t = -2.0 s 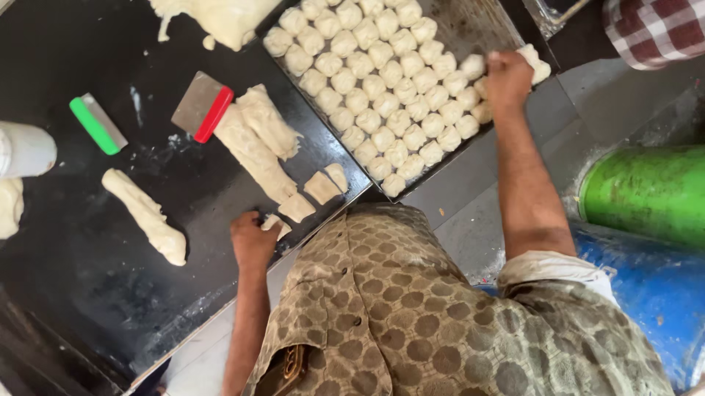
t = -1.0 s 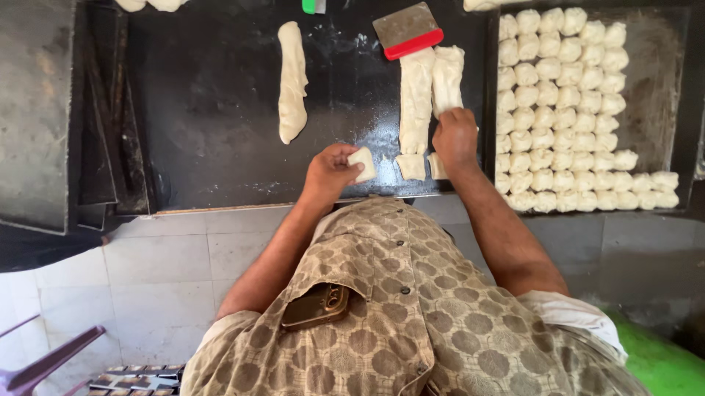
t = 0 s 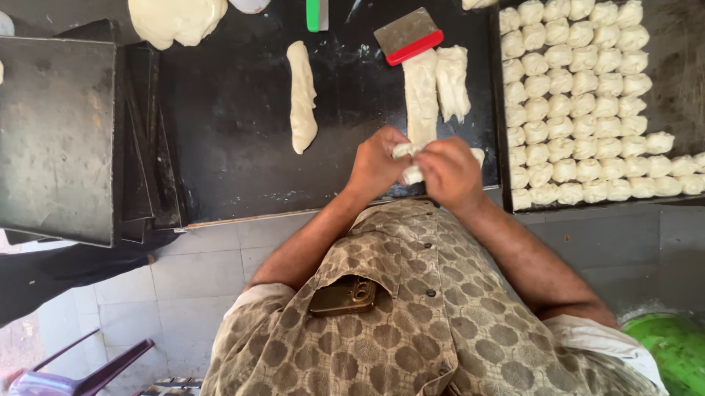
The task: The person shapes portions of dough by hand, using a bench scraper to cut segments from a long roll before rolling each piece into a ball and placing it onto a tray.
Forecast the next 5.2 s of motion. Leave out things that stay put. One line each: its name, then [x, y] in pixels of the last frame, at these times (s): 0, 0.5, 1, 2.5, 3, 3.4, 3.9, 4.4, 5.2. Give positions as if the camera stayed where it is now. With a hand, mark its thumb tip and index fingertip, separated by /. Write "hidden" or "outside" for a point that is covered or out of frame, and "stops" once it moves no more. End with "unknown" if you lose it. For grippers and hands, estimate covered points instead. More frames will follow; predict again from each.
small dough piece: [409, 161] [408, 155] [397, 142] outside [686, 124] [692, 121] stops
small dough piece: [419, 167] [419, 167] [419, 167] [419, 167] [403, 172] [400, 151] [415, 156] [440, 151] [407, 140]
left hand: [413, 158]/[408, 148] [419, 155]/[419, 142] [397, 145]/[389, 149] [369, 160]/[358, 149] [376, 175]/[363, 174] [382, 157]/[383, 137] [409, 158]/[411, 142] [422, 157]/[424, 141] [412, 145]/[401, 150]
right hand: [418, 160]/[420, 151] [430, 145]/[418, 138] [433, 196]/[432, 191] outside [673, 137]/[676, 133] [461, 129]/[465, 117] [425, 149]/[433, 132] [433, 164]/[437, 159] [444, 221]/[446, 213]

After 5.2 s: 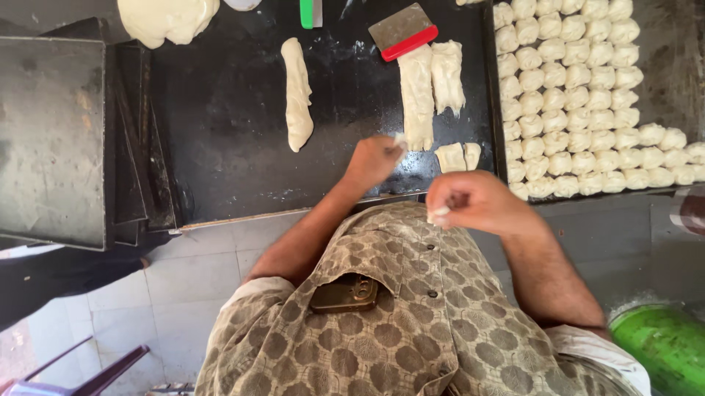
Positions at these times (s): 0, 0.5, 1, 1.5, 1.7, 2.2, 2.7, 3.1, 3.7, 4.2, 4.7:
small dough piece: [399, 143] [416, 148] [419, 150] [557, 107] outside outside stops
small dough piece: [451, 158] [451, 158] [451, 158] [451, 158] [451, 158] [451, 158] [439, 148] [419, 161] [427, 137] [430, 150] [410, 140]
left hand: [405, 148]/[395, 153] [415, 164]/[419, 124] [408, 143]/[410, 125] [375, 140]/[379, 133] [368, 144]/[372, 138] [373, 146]/[375, 139] [395, 149]/[395, 138] [419, 164]/[424, 152] [415, 154]/[423, 135] [423, 165]/[422, 153] [416, 162]/[419, 128]
right hand: [437, 222]/[438, 214] [428, 140]/[435, 143] [425, 163]/[420, 154] [535, 121]/[561, 96] outside outside [449, 150]/[448, 144] [439, 150]/[438, 144] [430, 150]/[438, 135] [428, 156]/[436, 149] [471, 127]/[467, 123]

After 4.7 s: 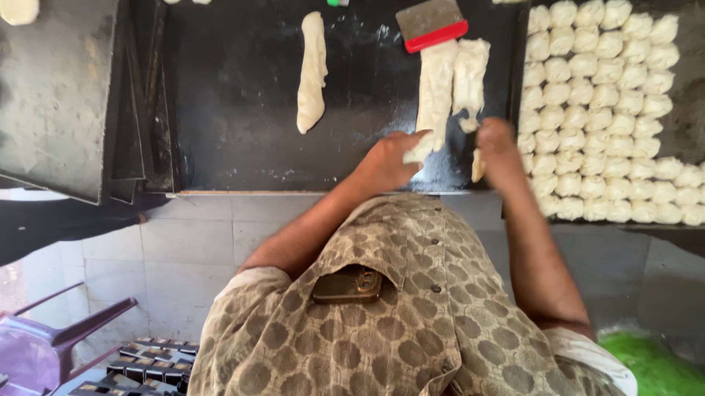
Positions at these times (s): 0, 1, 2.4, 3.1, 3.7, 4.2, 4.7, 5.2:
small dough piece: [418, 150] [450, 155] [685, 134] stops
small narrow dough piece: [477, 166] [477, 166] [469, 160] [377, 149] [389, 151] [398, 156] [413, 148] [402, 155]
left hand: [421, 169]/[426, 134] [408, 145]/[414, 140] [405, 156]/[404, 143] [378, 144]/[377, 133] [386, 153]/[385, 138] [395, 152]/[393, 139] [402, 156]/[409, 136] [398, 161]/[402, 132]
right hand: [480, 137]/[476, 132] [427, 160]/[433, 136] [468, 164]/[467, 151] [479, 119]/[474, 104] [473, 134]/[472, 119] [408, 160]/[412, 131] [415, 169]/[417, 157] [410, 155]/[405, 147]

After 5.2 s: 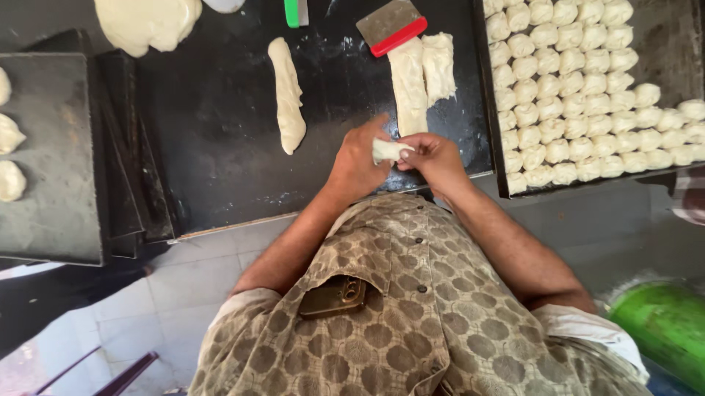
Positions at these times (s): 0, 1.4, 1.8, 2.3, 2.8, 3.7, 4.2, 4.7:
red-handled bench scraper: [391, 27] [391, 27] [391, 27] [391, 27] [391, 27] [421, 50] [466, 66] [466, 66]
long flat dough strip: [409, 88] [409, 88] [409, 88] [409, 88] [409, 88] [409, 88] [414, 107] [431, 148]
small narrow dough piece: [391, 152] [400, 145] [410, 124] outside [685, 89] hidden hidden hidden
left hand: [388, 158]/[389, 130] [403, 142]/[405, 130] [388, 142]/[407, 132] [370, 135]/[373, 126] [355, 135]/[356, 122] [307, 177]/[308, 172] [340, 161]/[341, 157] [405, 177]/[400, 160]
right hand: [400, 152]/[394, 144] [401, 150]/[404, 136] [410, 142]/[412, 115] outside [684, 91]/[673, 90] [453, 26]/[448, 19] [408, 81]/[417, 64] [495, 116]/[490, 87]

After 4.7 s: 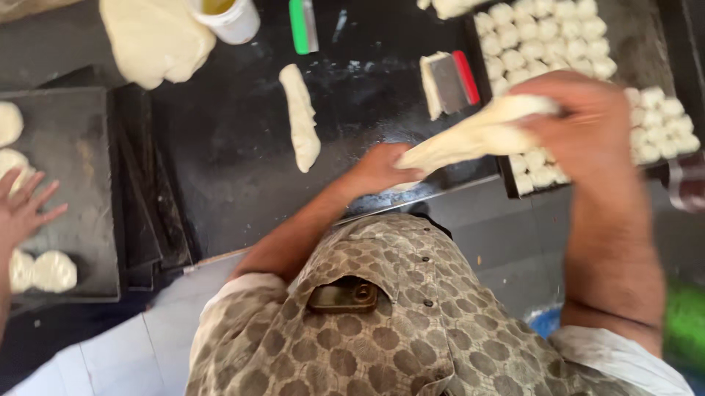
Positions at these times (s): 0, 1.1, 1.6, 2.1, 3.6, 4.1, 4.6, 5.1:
red-handled bench scraper: [453, 81] [453, 81] [453, 81] [453, 81] [423, 163] [435, 181] [474, 170] [527, 151]
long flat dough strip: [468, 137] [457, 160] [477, 150] [457, 177] [497, 198] stops
left hand: [423, 177]/[418, 163] [391, 191]/[378, 179] [394, 179]/[394, 166] [363, 197]/[364, 185] [406, 155]/[414, 143] [363, 162]/[363, 157] [360, 175]/[359, 167] [354, 164]/[353, 157]
right hand: [520, 118]/[519, 91] [489, 170]/[479, 150] [456, 185]/[442, 166] [406, 218]/[390, 200] [412, 158]/[416, 134] [430, 182]/[436, 160] [453, 184]/[466, 165] [485, 170]/[495, 153]

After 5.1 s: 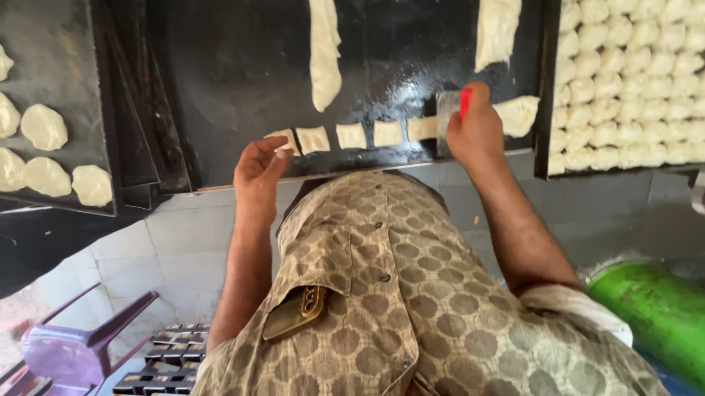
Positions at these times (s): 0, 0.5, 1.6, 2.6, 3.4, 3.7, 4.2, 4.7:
red-handled bench scraper: [452, 119] [484, 79] [299, 37] stops
small square dough piece: [282, 141] [282, 141] [281, 123] [322, 114] [324, 114] [332, 116] [345, 102] [454, 37]
left hand: [283, 153]/[282, 143] [281, 138]/[280, 126] [314, 132]/[311, 110] [355, 117]/[349, 99] [350, 128]/[341, 87] [350, 129]/[329, 76] [343, 96]/[350, 78] [320, 89]/[321, 72]
right hand: [453, 118]/[463, 94] [490, 80]/[502, 57] [406, 80]/[404, 75] [366, 94]/[349, 103] [410, 51]/[400, 63] [357, 105]/[369, 97] [355, 119]/[347, 113] [448, 57]/[465, 27]

